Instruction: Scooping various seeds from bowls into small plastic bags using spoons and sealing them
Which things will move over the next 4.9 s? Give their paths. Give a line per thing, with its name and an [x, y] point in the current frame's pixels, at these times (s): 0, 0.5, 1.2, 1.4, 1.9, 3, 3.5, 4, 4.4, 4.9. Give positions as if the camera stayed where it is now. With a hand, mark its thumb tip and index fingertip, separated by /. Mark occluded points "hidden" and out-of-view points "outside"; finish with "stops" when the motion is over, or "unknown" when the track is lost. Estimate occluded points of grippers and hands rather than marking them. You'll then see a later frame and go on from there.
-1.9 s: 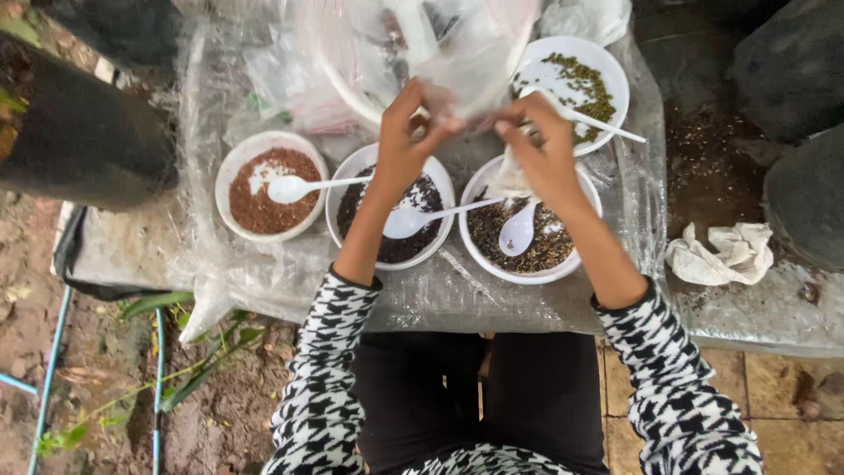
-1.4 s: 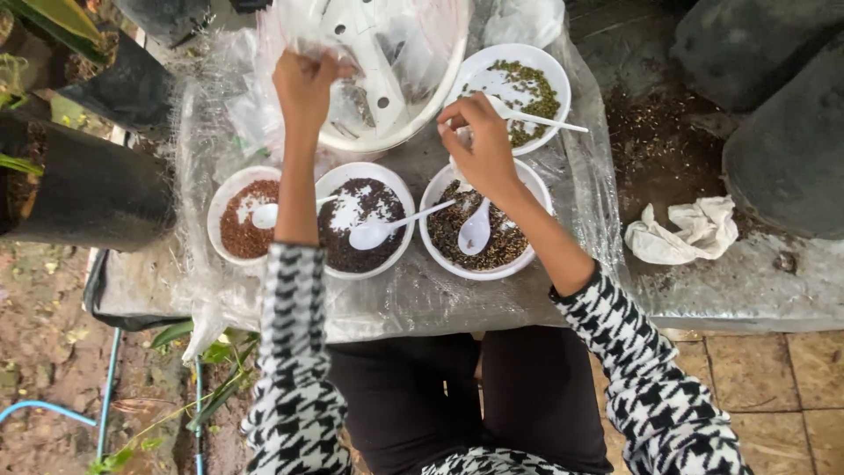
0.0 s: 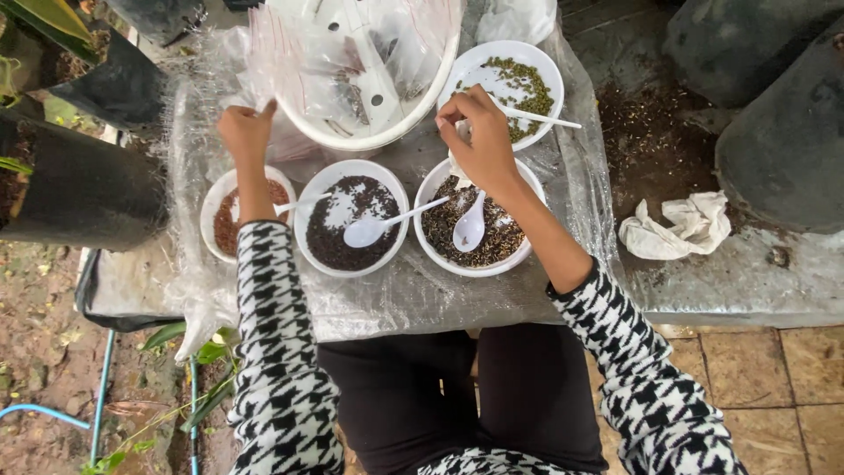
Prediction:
small clear zip bag: [240, 87] [177, 61] [393, 79] [410, 106] [411, 146] [407, 138] [406, 136] [393, 129] stops
crumpled white tissue: [459, 158] [456, 158] [435, 162] [449, 158] [451, 172] [444, 164] [445, 161] [443, 128] [435, 137] [438, 136]
left hand: [276, 101]/[254, 114] [190, 93]/[187, 92] [373, 108]/[360, 103] [403, 130]/[358, 80] [433, 180]/[412, 105] [435, 160]/[408, 100] [438, 165]/[408, 103] [427, 145]/[392, 93] [424, 134]/[393, 93] [424, 135]/[394, 95]
right hand: [442, 119]/[441, 124] [436, 117]/[435, 123] [408, 116]/[409, 127] [429, 107]/[431, 120] [414, 142]/[420, 143] [417, 122]/[424, 128] [407, 145]/[423, 133] [403, 124]/[420, 110] [403, 132]/[403, 127] [412, 130]/[412, 127]

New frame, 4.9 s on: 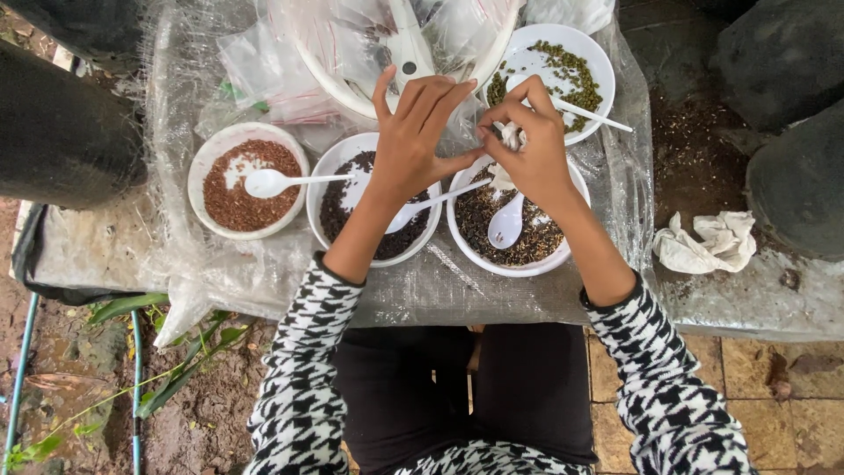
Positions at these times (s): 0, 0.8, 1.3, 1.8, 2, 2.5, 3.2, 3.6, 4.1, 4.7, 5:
small clear zip bag: [463, 124] [461, 124] [459, 123] [466, 127] [467, 126] [462, 127] [450, 129] [447, 131] [449, 138] [449, 140] [455, 143]
crumpled white tissue: [509, 137] [508, 140] [505, 145] [543, 105] [535, 104] [501, 111] [466, 116] [472, 122] [476, 131] [472, 123] [470, 131]
left hand: [493, 134]/[471, 84] [490, 130]/[470, 83] [489, 135]/[466, 82] [498, 151]/[474, 90] [497, 151]/[474, 87] [494, 152]/[470, 93] [479, 135]/[458, 87] [476, 133]/[459, 93] [485, 146]/[462, 112] [484, 136]/[466, 96] [471, 138]/[468, 101]
right hand: [479, 126]/[482, 123] [480, 130]/[481, 126] [474, 142]/[478, 142] [556, 126]/[586, 98] [548, 122]/[572, 105] [503, 111]/[519, 116] [470, 141]/[472, 112] [467, 141]/[464, 129] [463, 151]/[470, 139] [465, 142]/[463, 123] [457, 156]/[456, 140]

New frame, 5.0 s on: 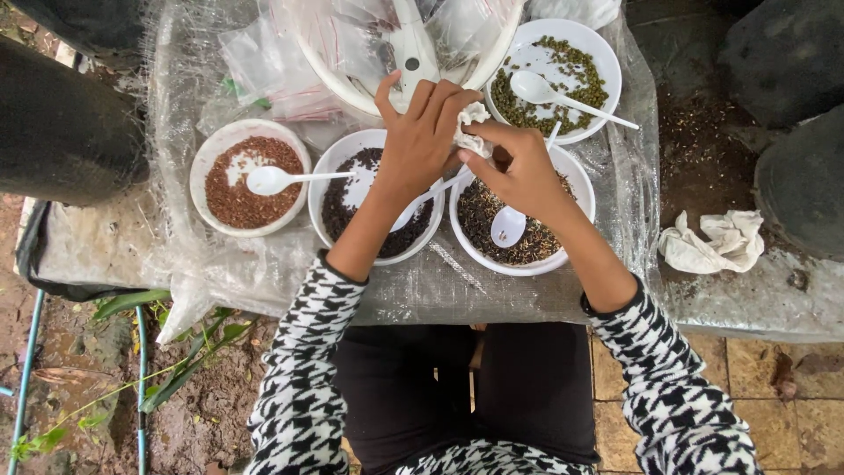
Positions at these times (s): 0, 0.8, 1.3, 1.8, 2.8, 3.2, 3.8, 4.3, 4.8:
small clear zip bag: [458, 140] [444, 113] [414, 76] [452, 103] [459, 103] [432, 127] [399, 86] [410, 89] [411, 101]
crumpled white tissue: [473, 128] [486, 105] [462, 119] [509, 105] [542, 99] [503, 115] [461, 133] [468, 138] [494, 129]
left hand: [474, 135]/[472, 97] [491, 136]/[455, 43] [433, 108]/[481, 78] [461, 128]/[467, 54] [443, 102]/[431, 49] [480, 141]/[480, 67] [403, 88]/[470, 92] [426, 94]/[478, 86] [417, 92]/[470, 73]
right hand: [460, 153]/[459, 137] [479, 130]/[485, 120] [469, 141]/[462, 125] [481, 128]/[496, 105] [499, 112]/[522, 98] [468, 143]/[484, 106] [451, 166]/[452, 144] [458, 159]/[458, 139] [469, 156]/[510, 123]

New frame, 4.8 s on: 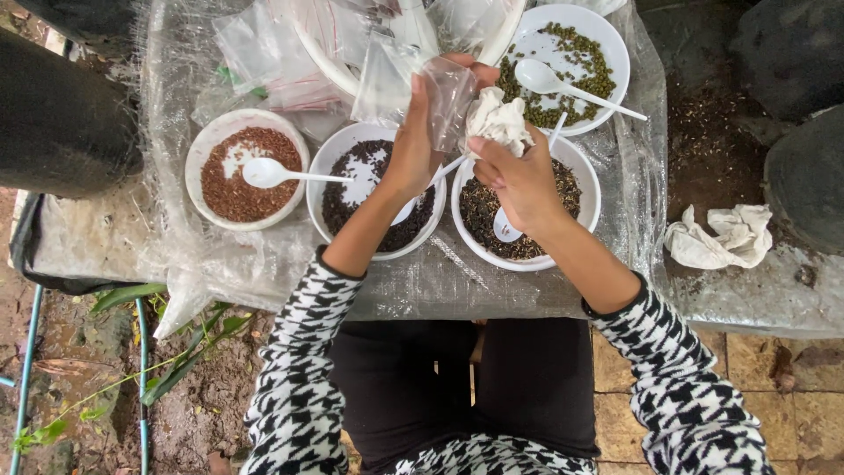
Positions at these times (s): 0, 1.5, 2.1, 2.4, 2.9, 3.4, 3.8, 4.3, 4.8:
small clear zip bag: [413, 90] [410, 63] [411, 52] [427, 48] [422, 53] [436, 60] [450, 66] [439, 80] [453, 99]
crumpled white tissue: [498, 120] [460, 108] [464, 109] [468, 117] [474, 115] [488, 114] [481, 111] [476, 114] [495, 114]
left hand: [420, 80]/[474, 61] [432, 85]/[488, 74] [432, 87]/[450, 58] [438, 90]/[488, 90] [434, 84]/[472, 89] [457, 98]/[473, 75] [466, 102]/[479, 101] [428, 72]/[440, 67] [421, 80]/[464, 78]
right hand: [472, 147]/[515, 114] [438, 163]/[444, 149] [456, 144]/[445, 125] [449, 159]/[444, 149] [460, 140]/[451, 118] [451, 158]/[467, 125] [437, 169]/[463, 104] [438, 164]/[454, 103] [457, 150]/[482, 93]

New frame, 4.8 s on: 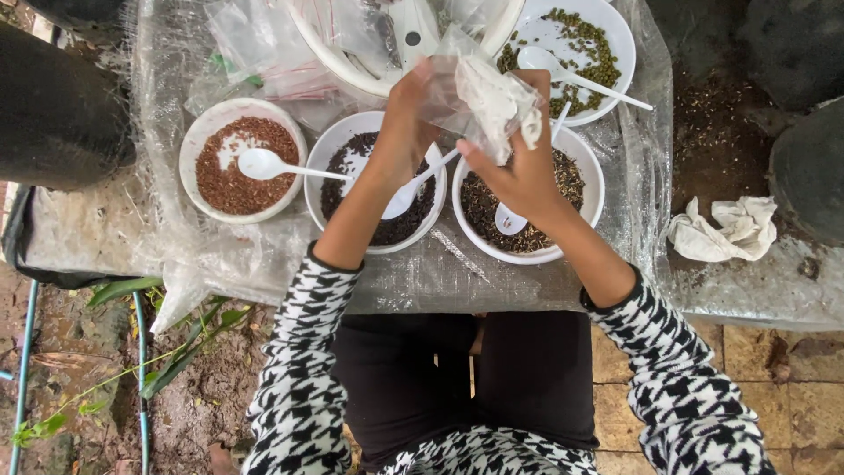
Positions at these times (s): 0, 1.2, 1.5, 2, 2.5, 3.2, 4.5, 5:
small clear zip bag: [455, 90] [458, 103] [469, 105] [467, 103] [474, 100] [479, 110] [323, 47] [339, 42]
crumpled white tissue: [498, 106] [506, 105] [537, 90] [534, 102] [549, 107] [532, 125] [476, 145] [485, 157]
white plastic spoon: [413, 186] [413, 186] [413, 186] [413, 186] [413, 186] hidden [406, 190] [397, 124]
left hand: [423, 69]/[466, 67] [425, 81]/[432, 90] [434, 84]/[440, 90] [420, 80]/[413, 112] [430, 76]/[422, 101] [521, 138]/[491, 55] [369, 54]/[297, 3] [382, 54]/outside
right hand: [459, 142]/[485, 83] [469, 132]/[487, 93] [521, 101]/[531, 90] [511, 117]/[517, 103] [509, 96]/[510, 98] [491, 101]/[504, 119] [453, 168]/[452, 137] [459, 145]/[437, 132]

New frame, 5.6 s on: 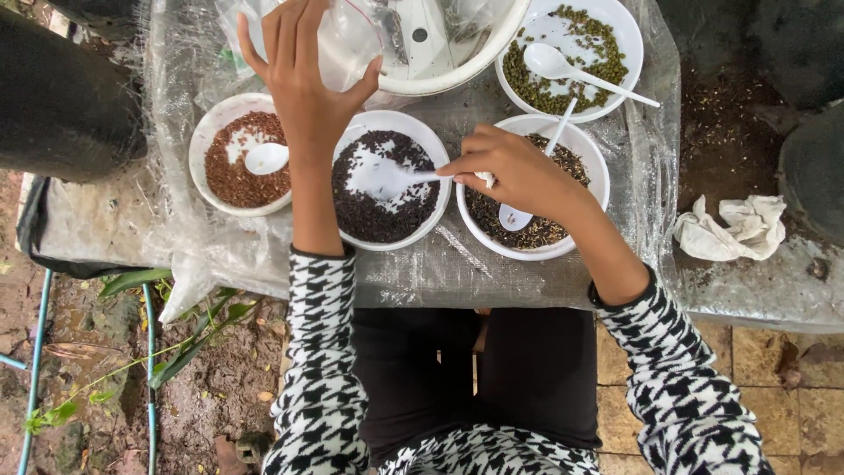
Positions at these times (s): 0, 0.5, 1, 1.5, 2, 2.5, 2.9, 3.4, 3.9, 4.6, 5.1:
small clear zip bag: [348, 37] [347, 40] [349, 53] [349, 91] [362, 112] [362, 103] [350, 90] [342, 79] [340, 79] [363, 100] [369, 100]
crumpled white tissue: [485, 178] [464, 198] [468, 188] [527, 141] [540, 126] [514, 158] [562, 119] [486, 168] [468, 183] [553, 115] [518, 159]
white plastic spoon: [401, 178] [394, 205] [396, 203] [424, 146] [431, 114] [421, 97] [452, 66] [423, 144] [394, 198] [438, 91] [417, 87]
left hand: [384, 48]/outside [385, 50]/[329, 2] [375, 85]/[350, 18] [370, 119]/[366, 61] [390, 142]/[394, 82] [390, 128]/[386, 66] [372, 118]/[362, 53] [361, 104]/[338, 28] [363, 99]/[338, 32] [386, 126]/[377, 62] [395, 121]/[375, 63]
right hand: [456, 185]/[438, 172] [439, 212]/[425, 201] [439, 202]/[424, 194] [484, 156]/[470, 138] [495, 129]/[482, 112] [480, 127]/[473, 132] [511, 99]/[513, 94] [458, 161]/[457, 163] [437, 200]/[430, 194] [497, 111]/[498, 106] [474, 135]/[472, 132]

